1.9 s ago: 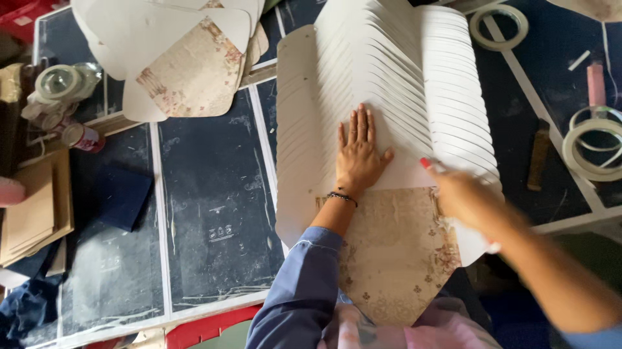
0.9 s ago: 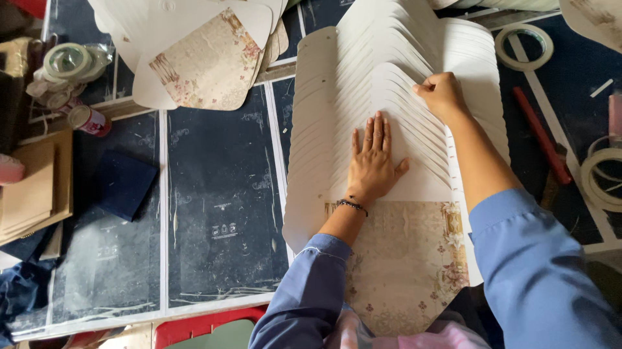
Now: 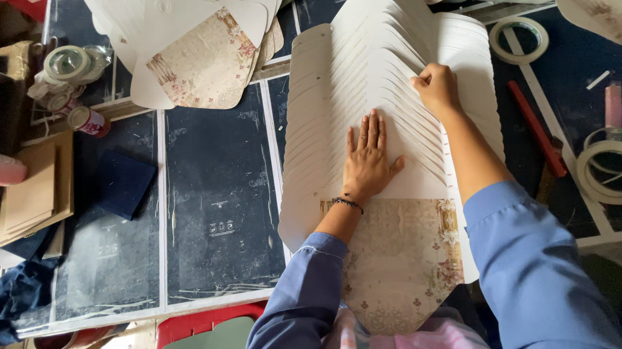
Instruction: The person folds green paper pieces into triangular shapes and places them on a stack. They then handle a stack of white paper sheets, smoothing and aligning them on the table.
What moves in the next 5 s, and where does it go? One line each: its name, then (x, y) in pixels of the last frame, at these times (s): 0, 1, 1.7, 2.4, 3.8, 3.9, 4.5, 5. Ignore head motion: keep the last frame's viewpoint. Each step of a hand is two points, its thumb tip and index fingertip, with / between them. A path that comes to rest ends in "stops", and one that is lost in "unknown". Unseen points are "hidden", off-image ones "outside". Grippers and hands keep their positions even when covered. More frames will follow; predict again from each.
fanned stack of white envelope sheets: (388, 152) (388, 155) (385, 155) (386, 160) (388, 165) stops
left hand: (408, 161)/(383, 121) (407, 167)/(383, 127) (406, 167)/(382, 127) (408, 174)/(384, 133) (408, 180)/(385, 139) stops
right hand: (405, 77)/(416, 79) (407, 70)/(426, 59) (400, 68)/(412, 73) (408, 70)/(424, 60) (408, 62)/(429, 53) (408, 62)/(429, 53) (404, 56)/(415, 61) (405, 63)/(412, 62)

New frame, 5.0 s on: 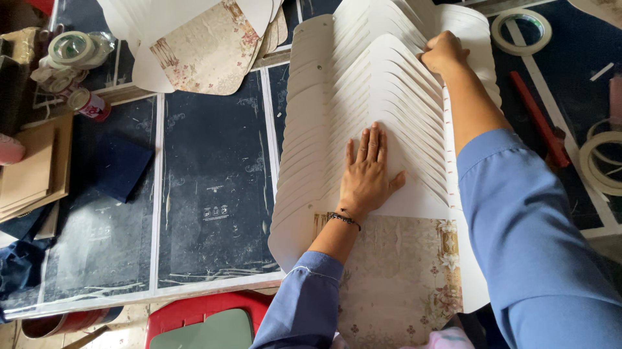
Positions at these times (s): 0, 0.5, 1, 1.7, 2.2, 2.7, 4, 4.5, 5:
fanned stack of white envelope sheets: (385, 163) (385, 162) (385, 163) (386, 164) (386, 165) (385, 166) (392, 142) stops
left hand: (407, 179)/(385, 136) (407, 180)/(385, 139) (408, 180)/(385, 139) (409, 184)/(386, 141) (408, 187)/(390, 144) (409, 186)/(390, 144) (409, 163)/(392, 118) (406, 170)/(393, 141) (411, 150)/(397, 125)
right hand: (408, 58)/(415, 57) (410, 53)/(431, 39) (411, 43)/(419, 49) (413, 52)/(425, 44) (442, 38)/(474, 17) (458, 61)/(459, 37) (454, 141)/(449, 135) (427, 241)/(427, 229) (432, 242)/(428, 230)

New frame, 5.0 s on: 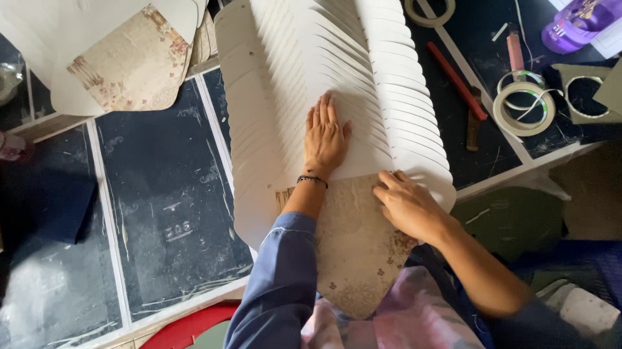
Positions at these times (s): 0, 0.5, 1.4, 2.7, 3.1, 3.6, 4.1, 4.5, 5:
brownish utility knife: (473, 120) (473, 120) (492, 135) (342, 31) (329, 12) outside (290, 28) (266, 55) (251, 26)
bunch of white tape backing strips: hidden hidden hidden (354, 26) (343, 9) outside (304, 30) (277, 61) (263, 32)
left hand: (353, 131)/(336, 109) (355, 126)/(338, 96) (355, 130)/(342, 100) stops
right hand: (386, 211)/(381, 201) (450, 82)/(460, 66) (493, 143)/(497, 137) (356, 42)/(351, 22) (347, 22)/(340, 6) (343, 5)/outside outside (292, 71)/(274, 57) (275, 38)/(258, 22)

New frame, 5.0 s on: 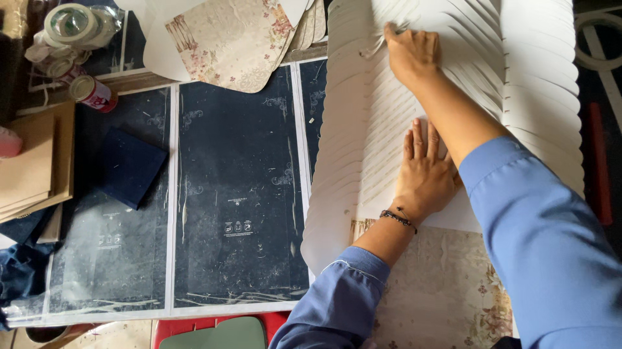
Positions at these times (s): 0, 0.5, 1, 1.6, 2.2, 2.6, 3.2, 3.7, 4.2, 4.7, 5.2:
brownish utility knife: (400, 37) (402, 18) (403, 81) (404, 148) (396, 119) (409, 124) (431, 133) (438, 213) (432, 211) (435, 212) (432, 208)
bunch of white tape backing strips: (386, 36) (384, 14) (390, 72) (397, 135) (395, 103) (404, 55) (433, 120) (437, 194) (438, 195) (433, 194) (431, 187)
left hand: (468, 175)/(460, 136) (465, 176)/(463, 133) (467, 194)/(464, 157) (451, 242)/(445, 212) (455, 246)/(447, 203) (461, 245)/(448, 194) (460, 254)/(449, 199) (416, 202)/(417, 179) (383, 132)/(378, 124) (387, 138)/(377, 119) (389, 146)/(384, 122)
right hand: (399, 46)/(382, 22) (394, 24)/(384, 13) outside (397, 160)/(383, 142) (391, 125)/(380, 107) (405, 66)/(397, 65) (431, 147)/(414, 129) (433, 219)/(431, 191) (426, 221)/(422, 194) (425, 223)/(420, 194) (421, 222)/(416, 194)

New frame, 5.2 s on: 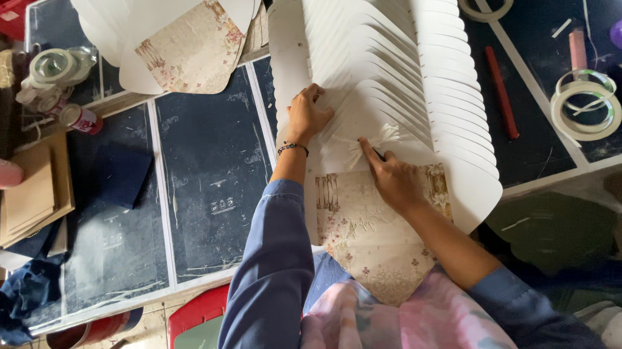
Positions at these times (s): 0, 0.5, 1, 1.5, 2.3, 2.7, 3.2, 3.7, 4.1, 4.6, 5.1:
brownish utility knife: (380, 157) (382, 158) (393, 146) (342, 108) (356, 167) (344, 136) (367, 150) (395, 167) (391, 166) (394, 168) (388, 161)
bunch of white tape backing strips: (375, 140) (376, 141) (388, 135) (338, 96) (351, 158) (340, 123) (400, 38) (392, 161) (388, 160) (392, 161) (381, 155)
left hand: (335, 114)/(327, 94) (336, 116)/(327, 95) (393, 185)/(378, 150) (401, 193)/(382, 155) (399, 195)/(401, 194) (402, 202)/(400, 195) (407, 196)/(394, 163) (345, 163)/(343, 151) (335, 158)/(324, 145) (341, 163)/(330, 144) (406, 215)/(388, 178)
right hand: (374, 170)/(365, 149) (375, 170)/(366, 148) (387, 148)/(379, 140) (337, 112)/(325, 101) (358, 178)/(338, 160) (338, 149)/(330, 133) (410, 55)/(423, 77) (395, 172)/(386, 160) (394, 176)/(384, 159) (396, 180)/(386, 162) (384, 170)/(374, 157)

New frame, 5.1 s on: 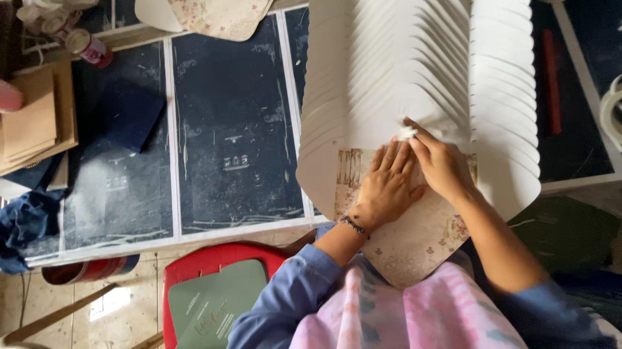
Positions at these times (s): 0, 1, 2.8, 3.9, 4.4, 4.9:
brownish utility knife: (420, 137) (466, 163) hidden hidden hidden hidden
bunch of white tape backing strips: (413, 130) (483, 150) hidden hidden hidden hidden
left hand: (426, 196)/(413, 156) (430, 198)/(426, 155) (417, 195)/(414, 151) (428, 200)/(424, 157) stops
right hand: (413, 146)/(405, 131) (458, 170)/(456, 152) (608, 47)/(598, 58) (538, 186)/(528, 187) (528, 187)/(530, 182) (528, 193)/(542, 177)

